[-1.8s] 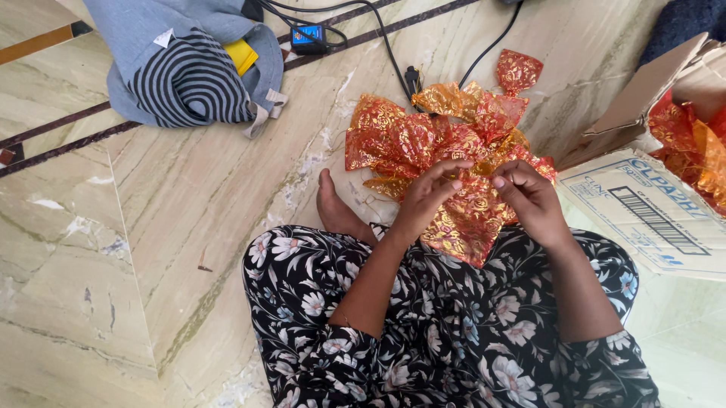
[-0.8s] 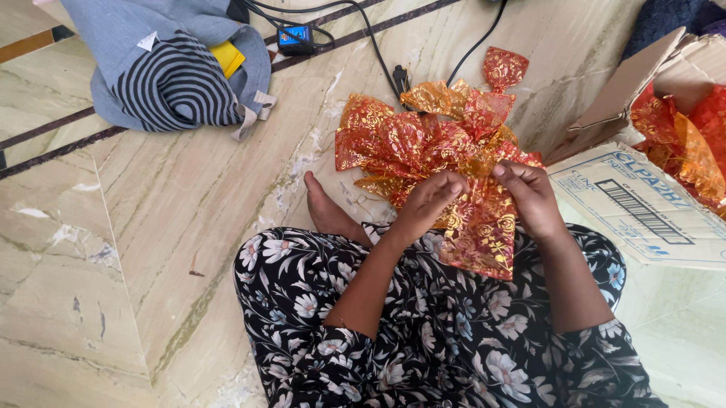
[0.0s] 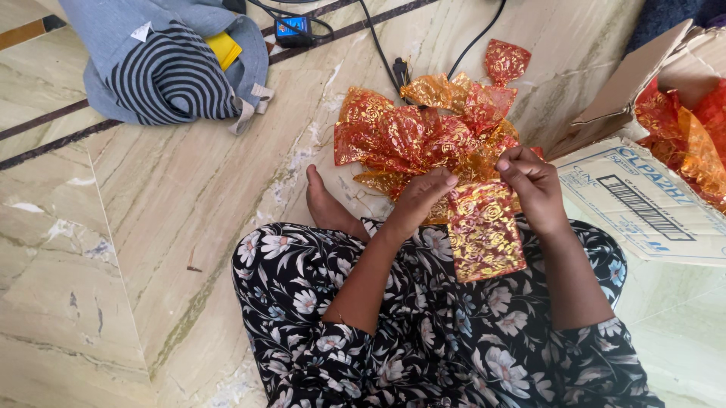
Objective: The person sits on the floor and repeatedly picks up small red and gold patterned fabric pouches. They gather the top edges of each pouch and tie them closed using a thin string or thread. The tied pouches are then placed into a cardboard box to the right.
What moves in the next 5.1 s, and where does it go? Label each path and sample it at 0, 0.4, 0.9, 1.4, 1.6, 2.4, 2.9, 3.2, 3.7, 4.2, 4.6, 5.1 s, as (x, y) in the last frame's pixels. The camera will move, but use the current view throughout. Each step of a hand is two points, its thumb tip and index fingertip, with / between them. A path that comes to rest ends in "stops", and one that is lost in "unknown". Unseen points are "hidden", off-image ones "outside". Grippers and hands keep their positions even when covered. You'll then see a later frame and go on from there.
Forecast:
cardboard box: (651, 150) (651, 150) (651, 150) (651, 150) (651, 150) (699, 162) (707, 174) (688, 177) (638, 165) stops
red and gold pouch: (484, 230) (474, 236) (562, 121) outside outside outside outside hidden hidden hidden hidden hidden
orange and gold pouch: hidden hidden (446, 204) (446, 204) (446, 204) (452, 193) (451, 178) (444, 161) (450, 139) (473, 173) (490, 150) (468, 171)
left hand: (451, 180)/(446, 198) (438, 177)/(462, 188) (441, 176)/(436, 171) (433, 218)/(438, 205) (427, 212)/(434, 207) (441, 200)/(444, 181) (440, 185)/(439, 168) (439, 187)/(437, 155) (428, 180)/(427, 134) (459, 196)/(459, 191) (419, 166)/(425, 178) (414, 149)/(411, 141)
right hand: (502, 167)/(500, 181) (512, 168)/(506, 191) (621, 132)/(645, 123) (676, 165)/(699, 149) (662, 159)/(673, 159) (629, 152)/(650, 146) outside outside (451, 192)/(442, 165) (484, 179)/(478, 149) (497, 164)/(488, 146) (476, 159)/(480, 172)

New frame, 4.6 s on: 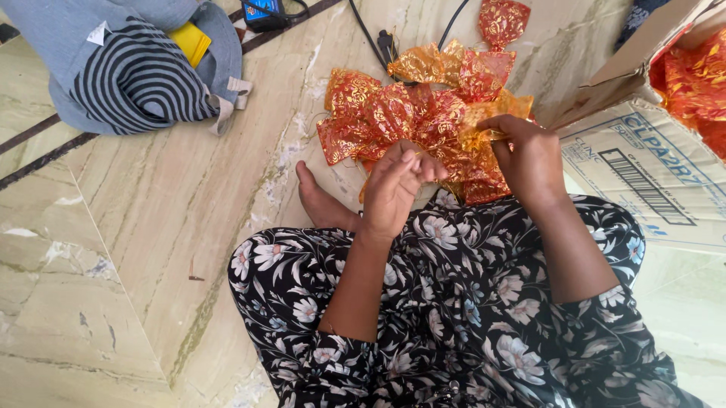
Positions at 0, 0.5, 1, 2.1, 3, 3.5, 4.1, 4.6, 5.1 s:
cardboard box: (647, 127) (647, 127) (647, 127) (647, 127) (647, 127) (647, 127) (647, 127) (709, 116) (703, 91)
orange and gold pouch: (490, 122) (466, 149) (449, 165) (453, 191) (500, 126) (663, 60) outside (710, 1) (710, 1)
red and gold pouch: hidden hidden hidden hidden hidden (394, 117) (394, 117) (384, 121) (411, 131)
left hand: (406, 155)/(414, 168) (400, 135)/(396, 124) (436, 155)/(430, 150) (451, 167)/(447, 163) (412, 141)/(414, 128) (436, 202)/(423, 174) (431, 183)/(417, 159) (404, 176)/(403, 175) (416, 157)/(423, 139)
right hand: (498, 140)/(486, 121) (473, 137)/(478, 151) (456, 148)/(462, 139) (494, 138)/(478, 160) (567, 97)/(581, 94) (699, 101)/(700, 98) (724, 106)/outside (684, 41)/(673, 65) (595, 43)/(601, 52)

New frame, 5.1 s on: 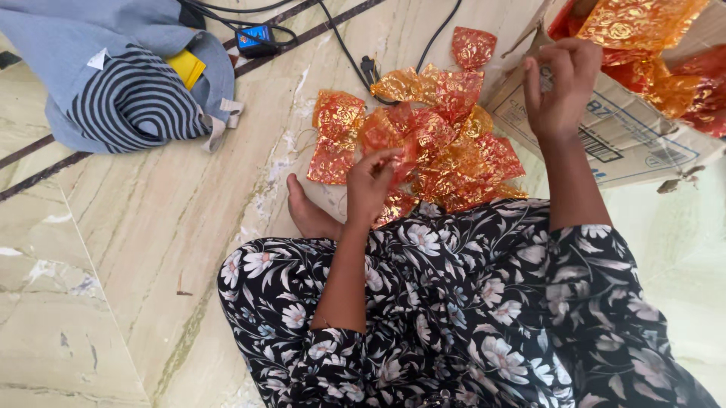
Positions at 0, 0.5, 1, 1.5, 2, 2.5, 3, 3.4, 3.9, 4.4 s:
red and gold pouch: (388, 145) (392, 136) (416, 156) (417, 159) (413, 162) (421, 185) (439, 208) (469, 201) (459, 224) (481, 220)
left hand: (393, 167)/(399, 151) (363, 149)/(353, 130) (405, 164)/(393, 141) (406, 165)/(406, 160) (395, 157)/(399, 158) (398, 159)/(397, 143) (430, 177)/(429, 162) (420, 169)/(424, 184) (404, 170)/(423, 171) (441, 186)/(433, 201)
right hand: (534, 61)/(540, 68) (421, 160)/(419, 139) (438, 158)/(435, 136) (428, 153)/(433, 149) (442, 144)/(447, 122) (429, 150)/(442, 161) (426, 158)/(446, 169) (475, 117)/(471, 148) (454, 141)/(452, 162) (467, 126)/(474, 152)

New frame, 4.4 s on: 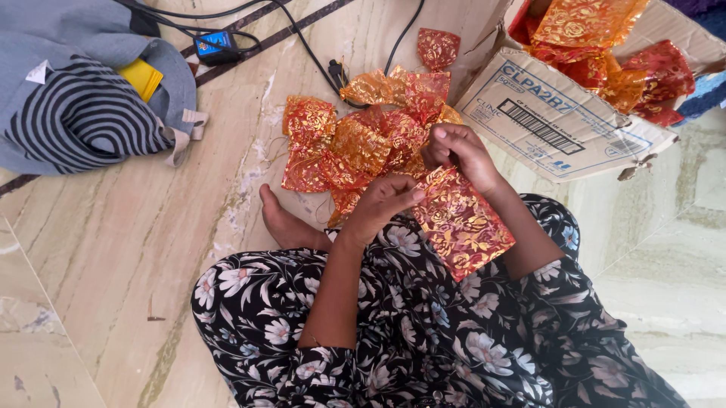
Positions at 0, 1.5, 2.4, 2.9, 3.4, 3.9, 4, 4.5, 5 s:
red and gold pouch: (461, 222) (641, 77) (641, 77) (641, 77) (641, 77) (641, 77) (641, 77) (641, 77) hidden
red and gold pouch: hidden (402, 146) (398, 149) (392, 167) (393, 169) (391, 177) (390, 178) (447, 100) (651, 83)
left hand: (418, 191)/(412, 207) (396, 176)/(395, 172) (387, 171)/(386, 165) (366, 161)/(369, 166) (377, 166)/(376, 170) (359, 160)/(362, 157) (356, 160)/(358, 156) (384, 223)/(378, 209) (372, 197)/(377, 191)
right hand: (439, 131)/(448, 155) (431, 138)/(429, 135) (421, 143)/(422, 139) (429, 131)/(427, 130) (414, 145)/(412, 136) (416, 147)/(418, 144) (419, 144)/(422, 142) (473, 109)/(468, 94) (583, 74)/(621, 58)

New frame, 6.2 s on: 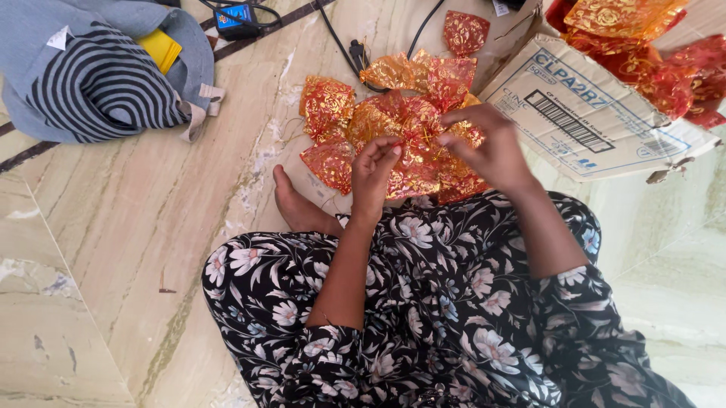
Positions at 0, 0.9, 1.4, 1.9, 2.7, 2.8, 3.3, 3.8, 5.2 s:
red and gold pouch: (413, 168) (425, 187) (426, 175) (421, 180) (429, 209) (427, 212) (426, 202) (434, 186) (420, 165)
left hand: (398, 150)/(400, 142) (411, 161)/(411, 163) (413, 162)/(410, 158) (409, 161)/(407, 158) (422, 180)/(439, 164) (423, 184)/(445, 166) (409, 173)/(417, 128) (416, 167)/(413, 125) (399, 154)/(398, 152)
right hand: (453, 133)/(460, 119) (452, 127)/(453, 127) (472, 114)/(477, 109) (425, 172)/(425, 149) (453, 124)/(456, 115) (456, 123)/(458, 116) (458, 123)/(455, 120) (464, 134)/(454, 122) (441, 155)/(438, 121)

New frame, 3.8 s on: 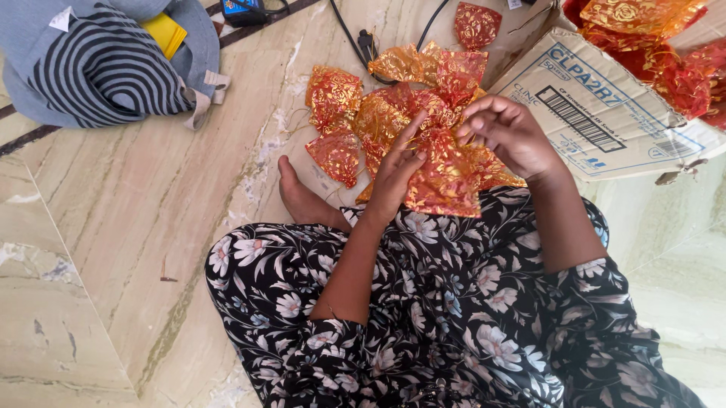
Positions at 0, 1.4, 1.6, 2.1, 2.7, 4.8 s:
red and gold pouch: (442, 178) (428, 156) (428, 161) (433, 173) (460, 193) (678, 46)
left hand: (424, 158)/(422, 115) (407, 144)/(405, 143) (413, 147)/(410, 148) (406, 142)/(388, 123) (431, 154)/(432, 181) (398, 143)/(391, 143)
right hand: (474, 125)/(464, 112) (451, 146)/(449, 111) (438, 158)/(439, 135) (442, 159)/(444, 150) (448, 152)/(460, 162) (645, 50)/(696, 28)

